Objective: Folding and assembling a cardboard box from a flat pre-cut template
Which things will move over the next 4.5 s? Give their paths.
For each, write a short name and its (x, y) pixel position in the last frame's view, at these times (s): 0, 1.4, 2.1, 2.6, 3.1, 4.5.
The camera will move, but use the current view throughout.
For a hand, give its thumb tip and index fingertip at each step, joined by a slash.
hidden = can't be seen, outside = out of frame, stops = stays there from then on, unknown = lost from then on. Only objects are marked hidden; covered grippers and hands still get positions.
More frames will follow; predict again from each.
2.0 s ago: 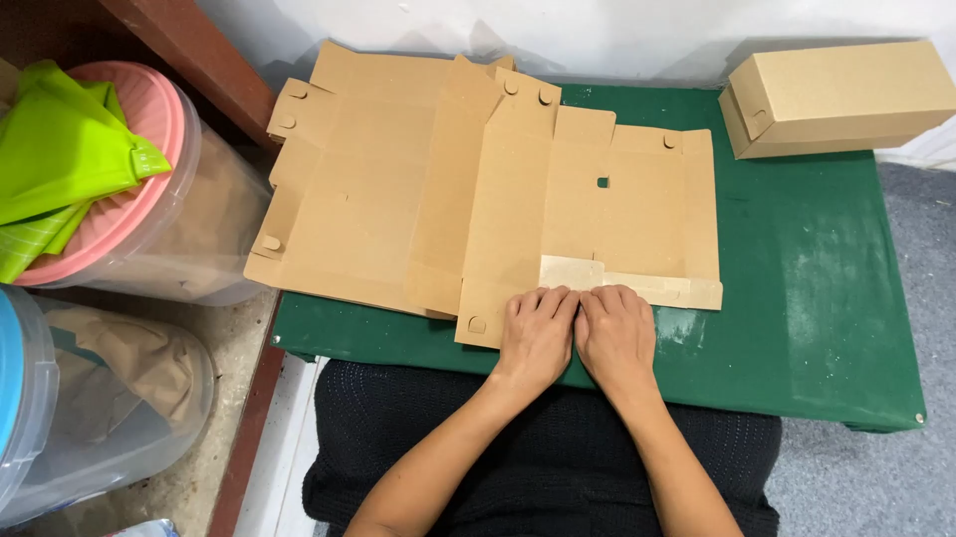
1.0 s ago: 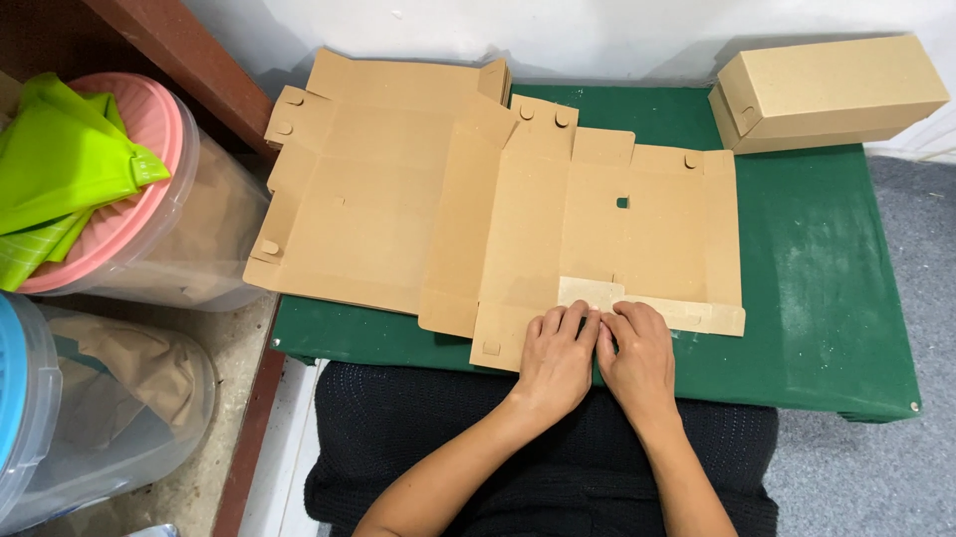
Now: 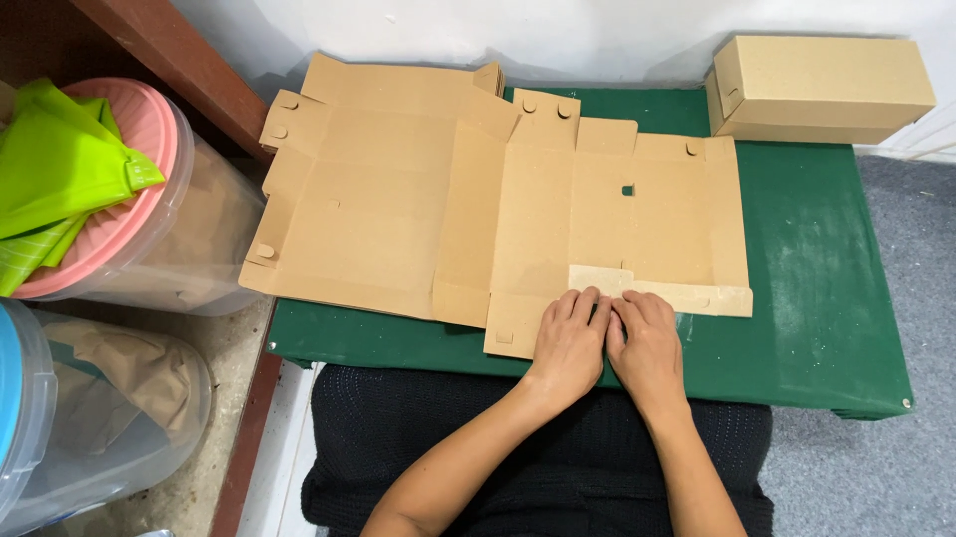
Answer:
brown pre-cut cardboard box template: (595, 216) (630, 209) (632, 207) (630, 208) (631, 208) (647, 221)
left hand: (597, 329)/(607, 300) (581, 354)/(596, 314) (584, 243)/(586, 223) (566, 259)/(573, 255) (566, 285)/(566, 288) (573, 342)/(579, 313)
right hand: (613, 312)/(613, 303) (654, 294)/(646, 283) (630, 299)/(626, 261) (626, 298)/(602, 284) (600, 313)/(583, 284) (597, 328)/(600, 309)

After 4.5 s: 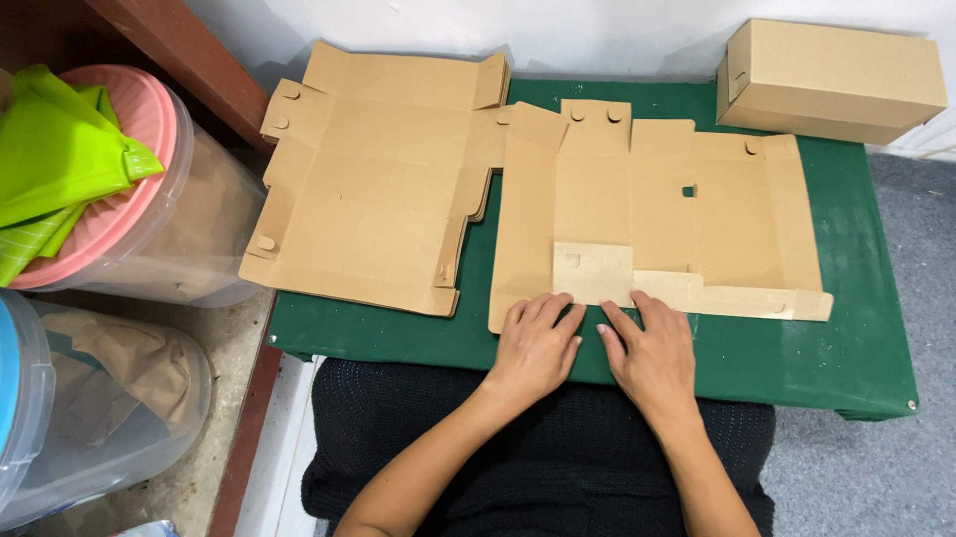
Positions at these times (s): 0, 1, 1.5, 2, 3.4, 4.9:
left hand: (576, 339)/(582, 310) (547, 304)/(547, 306) (530, 323)/(533, 302) (552, 322)/(549, 298) (556, 335)/(547, 299) (550, 344)/(546, 291)
right hand: (600, 325)/(604, 306) (591, 315)/(563, 304) (585, 325)/(561, 309) (579, 324)/(558, 307) (585, 338)/(566, 305) (565, 339)/(592, 312)

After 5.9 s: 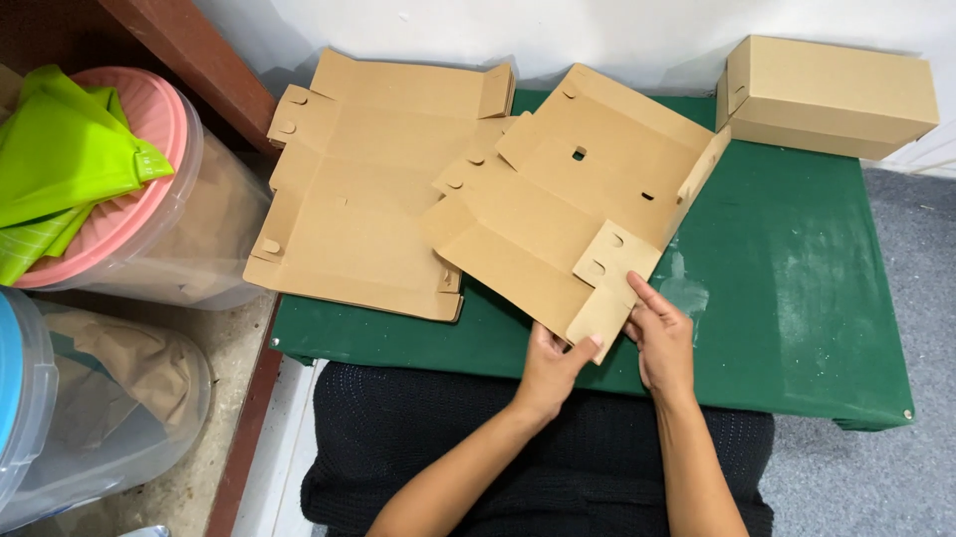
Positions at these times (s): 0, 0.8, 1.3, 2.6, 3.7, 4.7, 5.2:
brown pre-cut cardboard box template: (580, 206) (603, 231) (558, 242) (575, 214) (568, 222) stops
left hand: (602, 341)/(567, 298) (484, 231)/(491, 197) (442, 292)/(435, 258) (652, 343)/(647, 306) (640, 315)/(652, 293) stops
right hand: (633, 313)/(635, 278) (670, 334)/(679, 306) (646, 315)/(649, 288) (686, 321)/(682, 284) (662, 299)/(659, 293) (698, 313)/(701, 303) (681, 314)/(679, 300)

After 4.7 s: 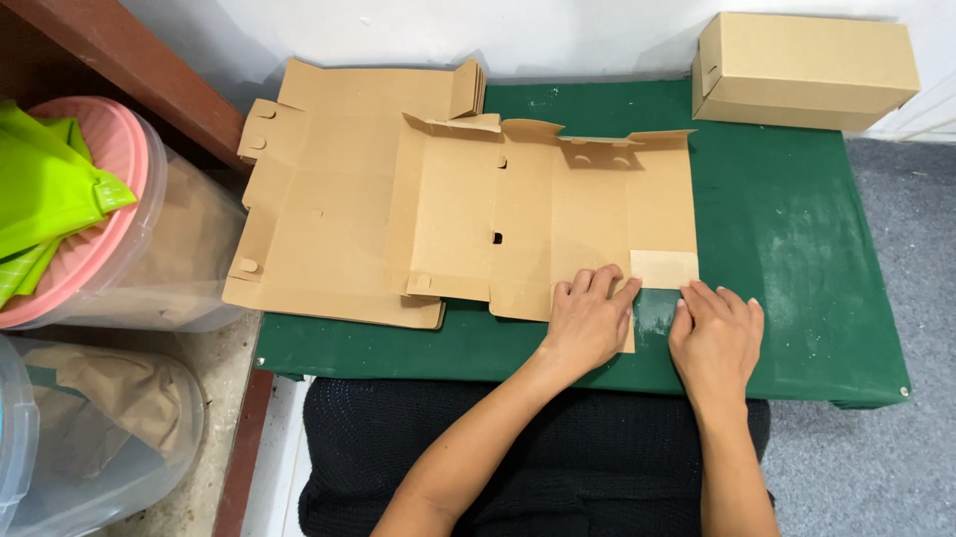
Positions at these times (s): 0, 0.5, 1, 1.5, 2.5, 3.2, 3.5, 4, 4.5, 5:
brown pre-cut cardboard box template: (545, 219) (546, 219) (547, 218) (546, 220) (551, 215) (552, 236) stops
left hand: (625, 313)/(635, 288) (626, 312)/(636, 290) (626, 313)/(636, 288) (624, 313)/(635, 289) (560, 274)/(552, 210) (590, 328)/(596, 293) (593, 332)/(592, 299) (591, 338)/(590, 309) (588, 338)/(592, 310) (604, 317)/(599, 316)
right hand: (683, 300)/(686, 290) (666, 304)/(663, 290) (643, 299)/(643, 284) (637, 297)/(639, 284) (628, 284)/(642, 281) (638, 308)/(641, 297) (608, 318)/(604, 306) (610, 321)/(609, 306) (626, 314)/(622, 307) (658, 293)/(654, 289)

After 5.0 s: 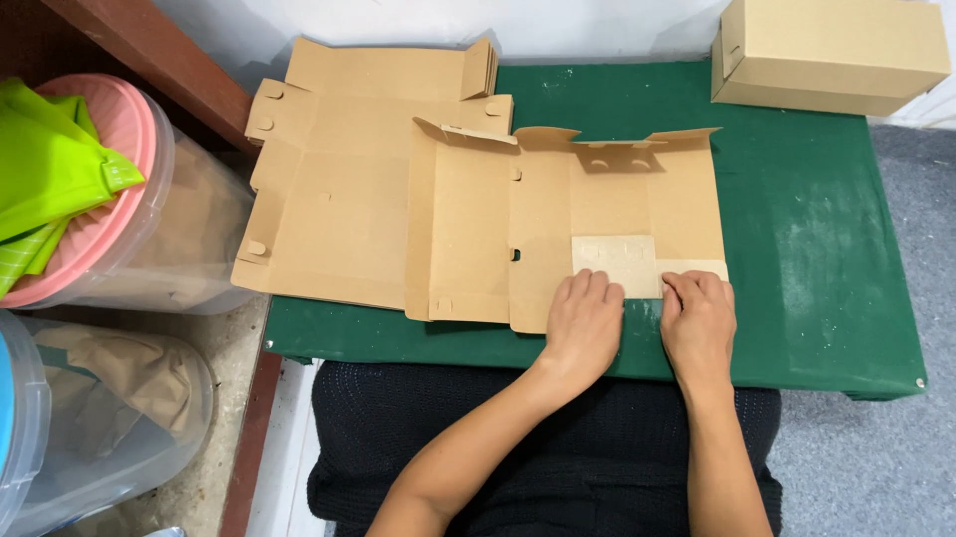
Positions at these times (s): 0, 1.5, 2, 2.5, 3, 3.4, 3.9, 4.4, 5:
brown pre-cut cardboard box template: (565, 225) (566, 224) (575, 234) (578, 235) (580, 233) (579, 232) (580, 234) (582, 234) (616, 237)
left hand: (614, 307)/(610, 306) (638, 298)/(652, 270) (560, 367)/(568, 297) (548, 344)/(556, 289) (538, 284)/(543, 260) (545, 290)/(551, 285) (550, 301)/(553, 290) (553, 304)/(555, 289) (581, 313)/(592, 298)
right hand: (670, 283)/(666, 279) (659, 294)/(654, 282) (631, 309)/(637, 289) (634, 310)/(639, 292) (598, 309)/(615, 283) (596, 312)/(574, 301) (564, 310)/(560, 303) (567, 320)/(573, 309) (598, 323)/(600, 314)

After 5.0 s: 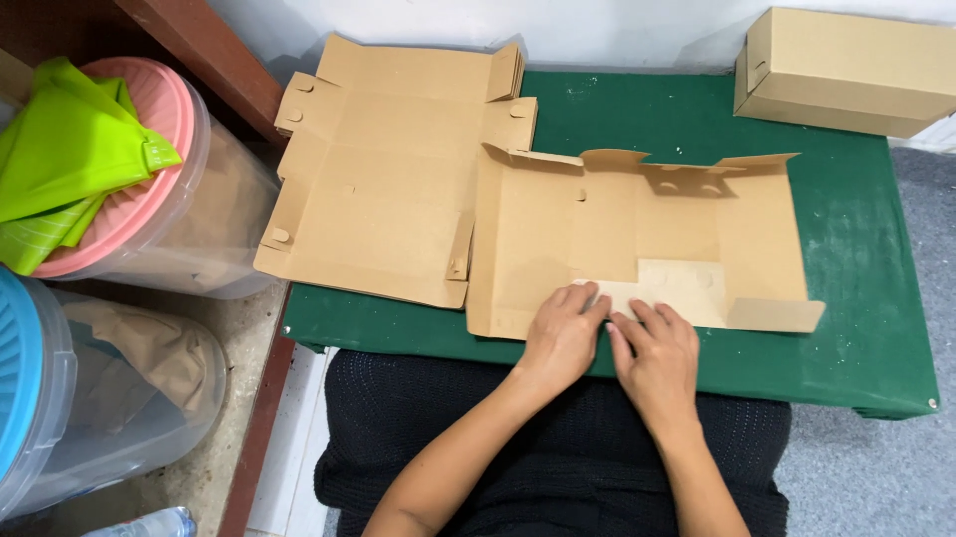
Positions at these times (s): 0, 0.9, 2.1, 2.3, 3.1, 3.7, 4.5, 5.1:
brown pre-cut cardboard box template: (635, 243) (670, 243) (672, 243) (699, 243) stops
left hand: (596, 316)/(607, 302) (567, 335)/(580, 329) (581, 318)/(581, 311) (614, 349)/(614, 313) (546, 310)/(553, 299) (576, 318)/(579, 309) (590, 337)/(591, 303) (586, 334)/(589, 303)
right hand: (612, 327)/(614, 318) (642, 321)/(649, 317) (622, 330)/(597, 309) (638, 323)/(622, 310) (630, 327)/(611, 311) (607, 331)/(598, 307) (620, 334)/(633, 306) (607, 345)/(602, 311)

